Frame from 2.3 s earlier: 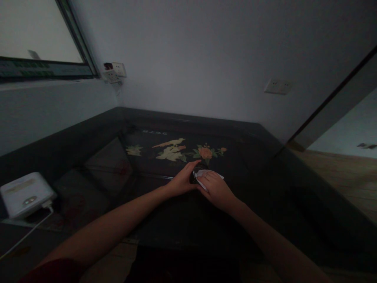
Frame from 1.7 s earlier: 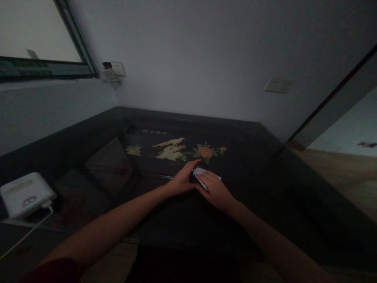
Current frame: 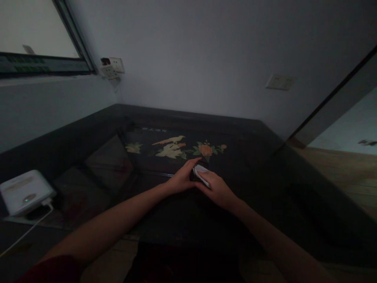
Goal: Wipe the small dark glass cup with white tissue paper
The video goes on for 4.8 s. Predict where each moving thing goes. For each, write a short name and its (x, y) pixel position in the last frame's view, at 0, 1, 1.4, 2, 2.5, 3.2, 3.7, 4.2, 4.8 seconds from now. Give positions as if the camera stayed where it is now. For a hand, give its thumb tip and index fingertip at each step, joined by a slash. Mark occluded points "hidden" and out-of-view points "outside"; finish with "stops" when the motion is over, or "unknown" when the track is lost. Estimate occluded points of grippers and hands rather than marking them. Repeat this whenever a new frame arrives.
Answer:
right hand: (195, 184)/(193, 175) (198, 187)/(197, 179) (197, 187)/(196, 178) (198, 186)/(197, 180) (198, 186)/(196, 179) (201, 184)/(199, 182) (196, 185)/(194, 177) (198, 186)/(198, 181) (197, 186)/(196, 179)

